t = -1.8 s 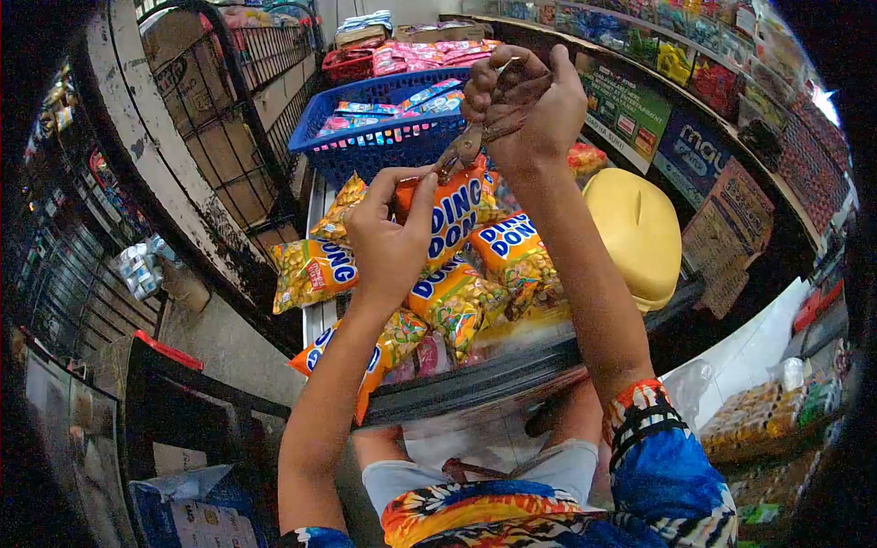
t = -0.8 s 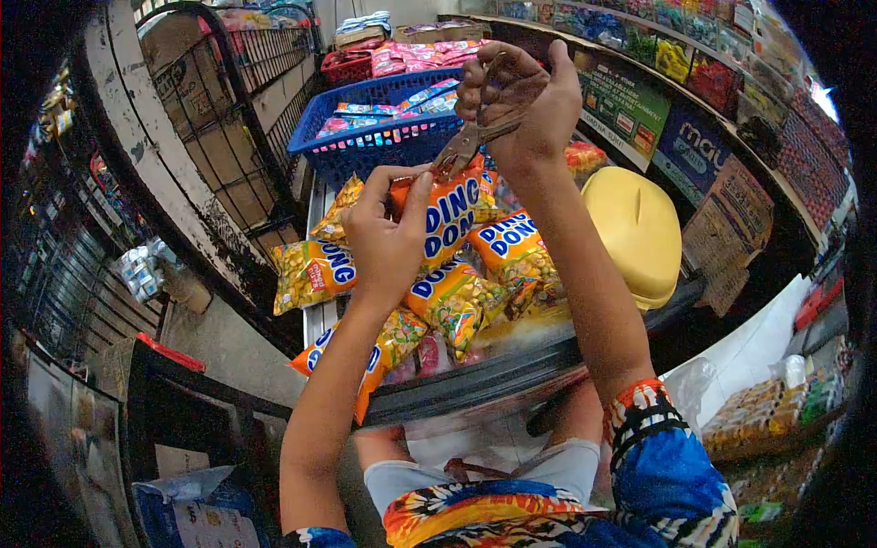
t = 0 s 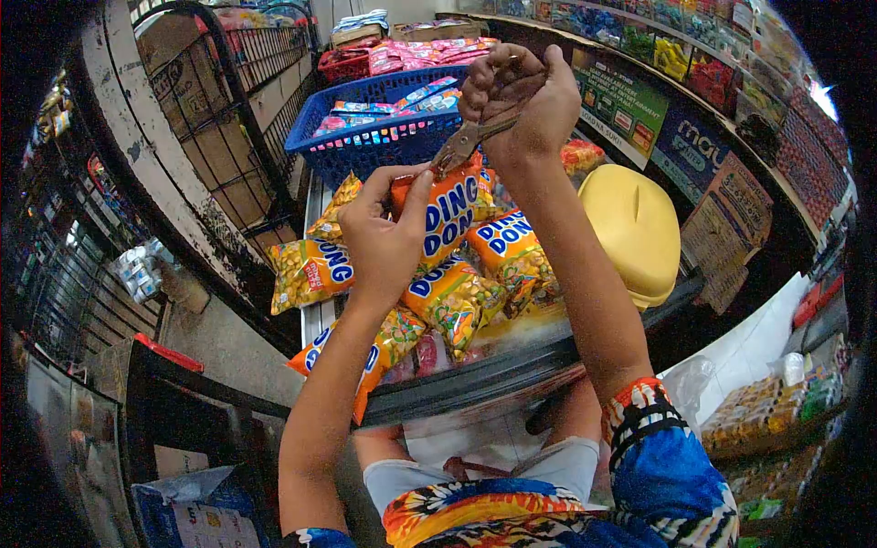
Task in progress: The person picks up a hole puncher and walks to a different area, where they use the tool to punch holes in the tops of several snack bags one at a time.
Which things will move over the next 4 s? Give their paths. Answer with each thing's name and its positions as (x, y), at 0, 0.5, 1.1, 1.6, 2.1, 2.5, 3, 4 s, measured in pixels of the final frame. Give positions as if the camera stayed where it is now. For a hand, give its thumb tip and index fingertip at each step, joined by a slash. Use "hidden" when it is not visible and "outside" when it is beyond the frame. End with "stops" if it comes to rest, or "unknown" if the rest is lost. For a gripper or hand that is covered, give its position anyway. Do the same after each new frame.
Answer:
metal hole puncher: (467, 137) (459, 132) (496, 120) (488, 123) (472, 137) (476, 141) (467, 138) (383, 168)
orange Ding Dong snack bag: (447, 214) (437, 213) (435, 214) (438, 216) (442, 217) (446, 217) (448, 216) (436, 239)
left hand: (424, 176)/(424, 171) (415, 172)/(415, 172) (395, 161)/(398, 164) (403, 165)/(405, 168) (415, 167)/(416, 168) (419, 171)/(422, 168) (421, 168)/(423, 168) (428, 190)/(403, 169)
right hand: (552, 50)/(494, 51) (547, 38)/(477, 47) (578, 71)/(536, 56) (576, 60)/(526, 47) (557, 64)/(498, 52) (558, 65)/(511, 61) (548, 39)/(496, 56) (394, 33)/(346, 111)

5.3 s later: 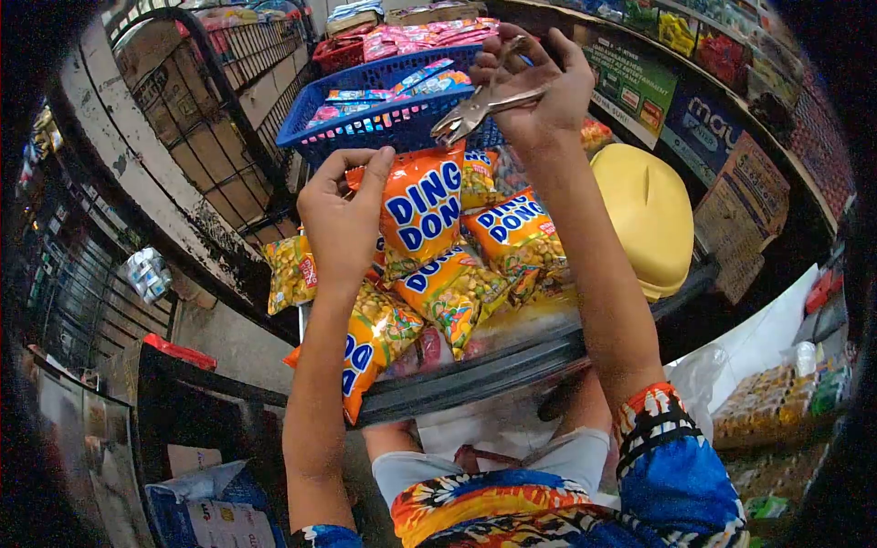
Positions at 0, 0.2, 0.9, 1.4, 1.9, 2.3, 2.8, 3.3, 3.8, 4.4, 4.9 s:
metal hole puncher: (481, 103) (468, 111) (454, 128) (455, 130) (453, 124) (452, 124) (442, 119) (443, 107) (446, 115) (440, 119) (440, 118)
left hand: (386, 152)/(382, 163) (387, 154)/(383, 161) (404, 163)/(403, 164) (408, 162)/(405, 163) (405, 162)/(405, 163) (406, 163)/(405, 163) (403, 163)/(402, 164) (386, 154)/(390, 156) (394, 155)/(399, 156) stops
right hand: (560, 38)/(510, 31) (556, 16)/(494, 18) (544, 35)/(492, 42) (543, 33)/(497, 47) (534, 37)/(482, 40) (536, 32)/(492, 43) (516, 16)/(467, 35) (528, 0)/(445, 16) (531, 21)/(467, 21) (523, 20)/(463, 24) (518, 15)/(467, 29)

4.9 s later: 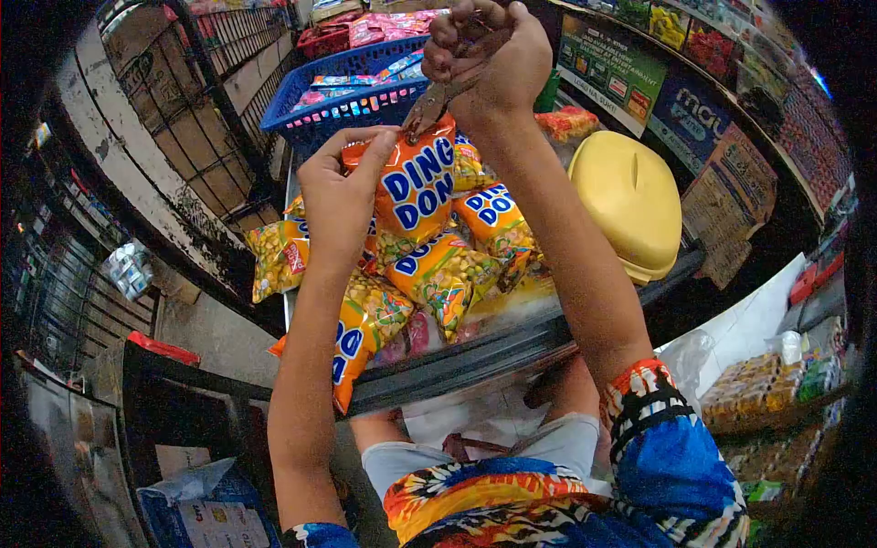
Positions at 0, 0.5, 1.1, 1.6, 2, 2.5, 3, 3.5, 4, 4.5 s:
metal hole puncher: (436, 96) (467, 72) (502, 77) (489, 81) (478, 88) (435, 156) (405, 200) (420, 206) (413, 208) hidden
orange Ding Dong snack bag: (417, 185) (411, 187) (405, 184) (324, 145) (314, 104) (305, 162) stops
left hand: (387, 137)/(390, 136) (380, 133)/(383, 137) (363, 133)/(364, 134) (255, 122)/(253, 125) (288, 59)/(286, 64) (401, 126)/(390, 89) (412, 176)/(372, 132) (410, 197)/(403, 182) (414, 224)/(405, 205) (410, 223)/(395, 206)
right hand: outside/(468, 8) outside (560, 50)/(538, 28) (545, 40)/(521, 21) (537, 37)/(512, 22) (417, 82)/(398, 107) (382, 132)/(371, 151) (499, 1)/(469, 3) (514, 216)/(488, 212) (437, 260)/(440, 197)

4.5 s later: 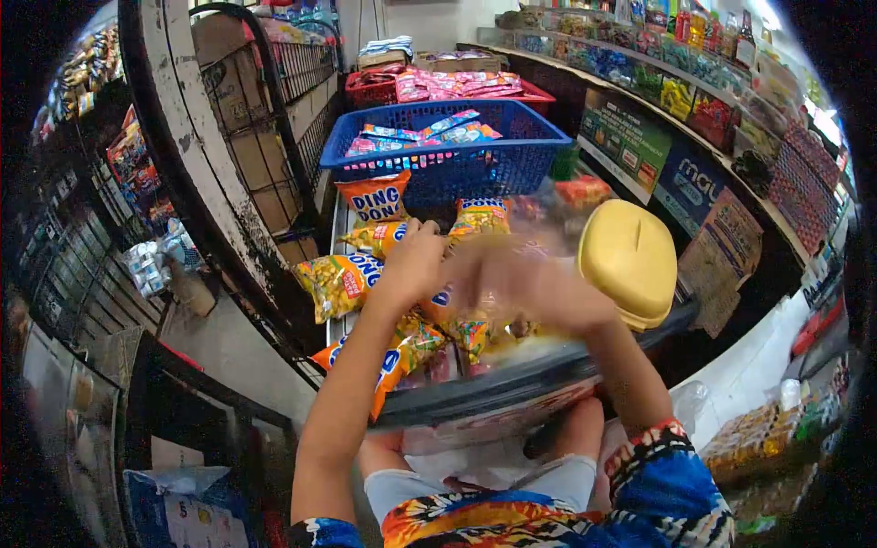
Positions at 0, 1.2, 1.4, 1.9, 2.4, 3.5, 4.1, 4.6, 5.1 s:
metal hole puncher: hidden (443, 226) (447, 219) (487, 195) (499, 198) (474, 185) (480, 208) (508, 194) (516, 181)
orange Ding Dong snack bag: (375, 238) (375, 238) (375, 238) (375, 238) (403, 242) (453, 231) (448, 217) (452, 229) (485, 240)
left hand: (449, 267)/(437, 252) (438, 225)/(430, 214) (456, 227)/(440, 213) (428, 227)/(417, 225) (416, 258)/(424, 238) (433, 200)/(425, 189) (459, 220)/(445, 187) (426, 202)/(428, 203) (472, 213)/(462, 215)
right hand: (478, 294)/(484, 247) (440, 234)/(421, 179) (445, 224)/(432, 193) (487, 142)/(462, 170) (507, 150)/(487, 157) (449, 212)/(445, 186) (457, 184)/(461, 172) (533, 121)/(486, 136) (569, 124)/(531, 113)

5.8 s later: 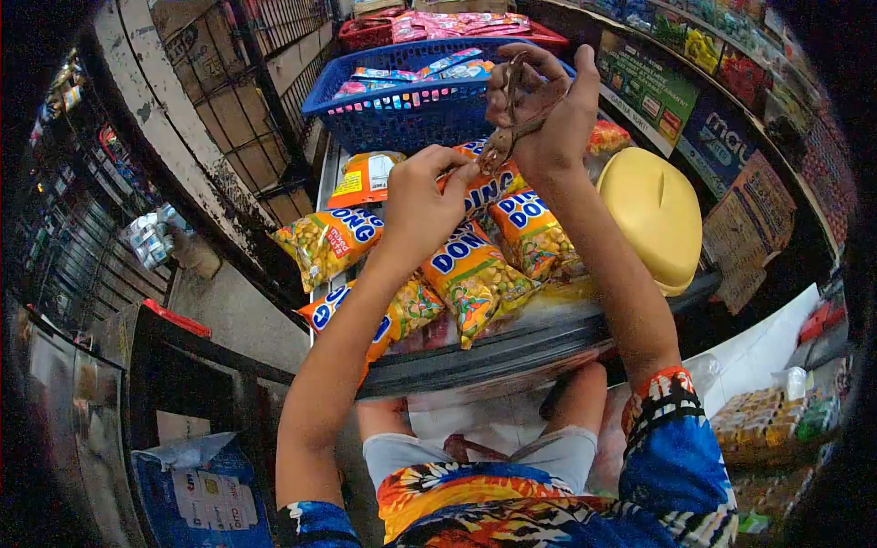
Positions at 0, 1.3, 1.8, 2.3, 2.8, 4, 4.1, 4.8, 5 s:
right hand: (589, 51)/(503, 51) (560, 68)/(516, 72) (559, 72)/(520, 73) (566, 67)/(515, 72) (546, 62)/(499, 58) (570, 66)/(535, 65) (572, 67)/(533, 65) (568, 58)/(530, 64) (548, 40)/(508, 51)

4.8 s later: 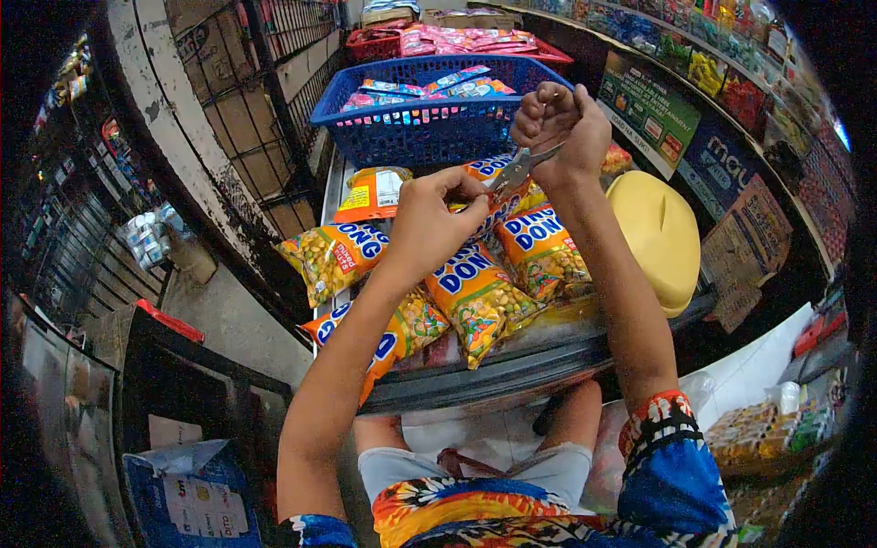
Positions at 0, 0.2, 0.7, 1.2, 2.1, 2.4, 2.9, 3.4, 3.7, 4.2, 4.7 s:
metal hole puncher: (522, 163) (505, 151) (449, 154) (390, 222) (498, 138) (515, 124) (489, 142) (483, 146) (485, 145) stops
orange Ding Dong snack bag: (496, 210) (488, 201) (465, 208) (385, 268) (478, 200) (471, 199) (468, 202) stops
left hand: (483, 200)/(481, 194) (472, 187)/(469, 183) (482, 188)/(440, 107) (361, 127)/(444, 157) (463, 189)/(454, 177) (450, 181)/(442, 175) (448, 176)/(442, 171) (445, 174)/(438, 173) (448, 176)/(443, 174) stops
right hand: (581, 85)/(546, 90) (564, 66)/(527, 76) (504, 39)/(431, 88) (385, 164)/(355, 194) (562, 57)/(502, 64) (592, 62)/(543, 46) (554, 61)/(501, 63) (556, 76)/(504, 67) (556, 77)/(509, 71) (557, 77)/(513, 74) (556, 73)/(515, 77)

